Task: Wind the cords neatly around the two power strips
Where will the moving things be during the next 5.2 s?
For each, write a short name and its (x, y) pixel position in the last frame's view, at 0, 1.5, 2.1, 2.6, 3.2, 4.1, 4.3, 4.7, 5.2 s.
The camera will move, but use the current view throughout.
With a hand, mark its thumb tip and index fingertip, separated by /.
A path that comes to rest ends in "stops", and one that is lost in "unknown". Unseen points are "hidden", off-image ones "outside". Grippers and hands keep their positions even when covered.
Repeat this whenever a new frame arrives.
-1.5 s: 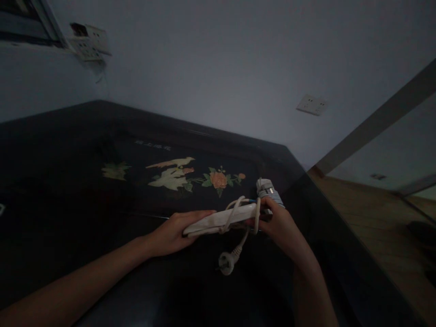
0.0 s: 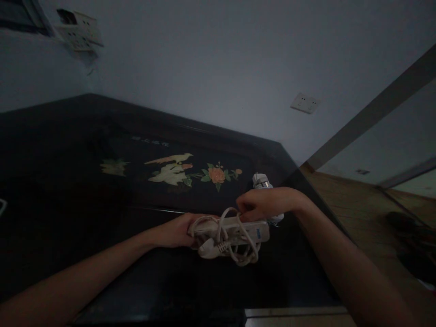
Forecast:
cream power strip with cream cord: (230, 233) (217, 198) (217, 201) (218, 208) (214, 209) (213, 212) stops
left hand: (201, 249)/(222, 221) (203, 222)/(210, 193) (204, 235)/(212, 198) (200, 250)/(218, 205) (199, 207)/(216, 211) (204, 221)/(216, 208) (204, 224)/(213, 199) (200, 224)/(214, 200) (202, 219)/(213, 203)
right hand: (242, 216)/(250, 217) (242, 176)/(227, 177) (239, 182)/(227, 182) (236, 182)/(226, 183) (230, 185)/(224, 182) (224, 190)/(223, 180) (233, 186)/(225, 179) (229, 195)/(222, 177) (229, 190)/(226, 177)

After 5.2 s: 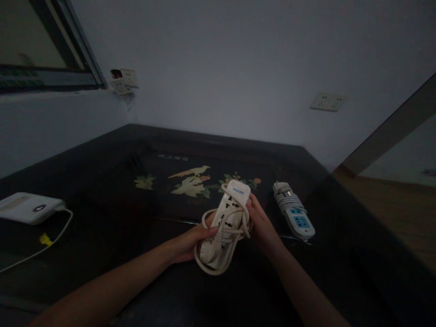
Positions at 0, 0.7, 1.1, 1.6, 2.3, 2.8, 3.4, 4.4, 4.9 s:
cream power strip with cream cord: (227, 224) (226, 226) (226, 225) (190, 198) (168, 191) stops
white power strip with blue sockets: (294, 211) (294, 211) (294, 211) (294, 211) (294, 211) (294, 211) (289, 205) (229, 220) (230, 231)
left hand: (218, 231)/(231, 215) (219, 236)/(233, 218) (222, 231)/(230, 215) (187, 198)/(191, 191) (167, 187)/(169, 183) (155, 182)/(155, 179) (185, 195)/(190, 188) (221, 224)/(222, 206) (224, 233)/(228, 217)
right hand: (245, 201)/(242, 188) (241, 203)/(237, 193) (245, 200)/(238, 191) (238, 204)/(231, 202) (226, 214)/(223, 213) (243, 206)/(238, 201) (284, 211)/(298, 192) (238, 240)/(229, 205) (227, 254)/(226, 212)

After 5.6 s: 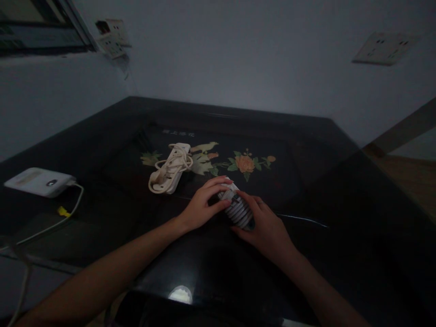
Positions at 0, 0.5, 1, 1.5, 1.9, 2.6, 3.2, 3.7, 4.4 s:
white power strip with blue sockets: (240, 212) (246, 207) (270, 200) (249, 238) (281, 194) (241, 290) (235, 288) (298, 188) (251, 234)
left hand: (231, 202)/(234, 193) (223, 189)/(226, 183) (229, 198)/(237, 200) (223, 194)/(222, 191) (231, 218)/(235, 203) (245, 230)/(250, 185) (239, 215)/(241, 217) (233, 233)/(239, 212) (230, 200)/(235, 197)
right hand: (236, 226)/(237, 193) (239, 217)/(246, 187) (268, 209)/(270, 173) (256, 268)/(244, 195) (274, 197)/(279, 174) outside/(216, 254) outside/(216, 261) (291, 188)/(294, 173) (254, 279)/(242, 199)

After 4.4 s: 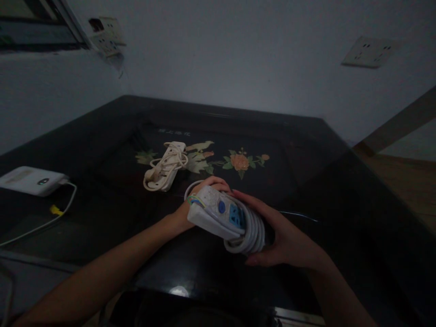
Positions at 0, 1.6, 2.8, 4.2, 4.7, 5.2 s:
white power strip with blue sockets: (242, 227) (232, 219) (228, 251) (258, 194) (224, 264) (231, 219)
right hand: (243, 268)/(233, 193) (229, 255)/(230, 191) (234, 294)/(216, 217) (247, 219)/(259, 179) (226, 312)/(208, 225) (230, 257)/(233, 198)

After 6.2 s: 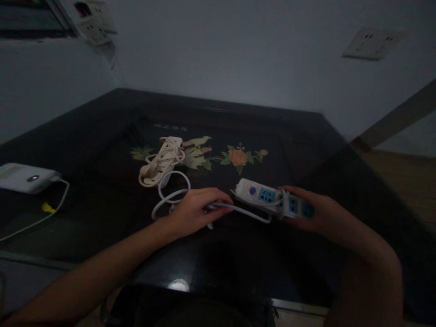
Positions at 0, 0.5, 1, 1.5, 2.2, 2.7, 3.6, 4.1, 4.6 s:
white power strip with blue sockets: (276, 201) (267, 195) (220, 261) (260, 230) (272, 179) (268, 243) (267, 188) (309, 157) outside
right hand: (285, 216)/(279, 190) (264, 225)/(265, 174) (241, 283)/(222, 211) (280, 246)/(262, 206) (275, 195)/(282, 169) (300, 272)/(294, 167) (280, 209)/(275, 181) (311, 173)/(306, 160) unknown

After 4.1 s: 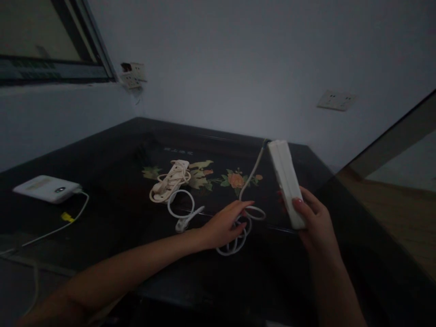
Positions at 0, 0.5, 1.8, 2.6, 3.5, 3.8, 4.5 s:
white power strip with blue sockets: (287, 183) (418, 142) (194, 115) (75, 61) (240, 165) (241, 163) (219, 130)
left hand: (243, 225)/(255, 204) (336, 216)/(358, 193) (192, 106)/(209, 111) (80, 91)/(113, 68) (240, 168)/(246, 168) (243, 172)/(245, 166) (218, 134)/(218, 137)
right hand: (289, 196)/(287, 185) (415, 164)/(399, 158) (272, 151)/(272, 164) (262, 167)/(263, 171) (272, 148)/(269, 147) (261, 148)/(256, 149) (264, 158)/(261, 163)

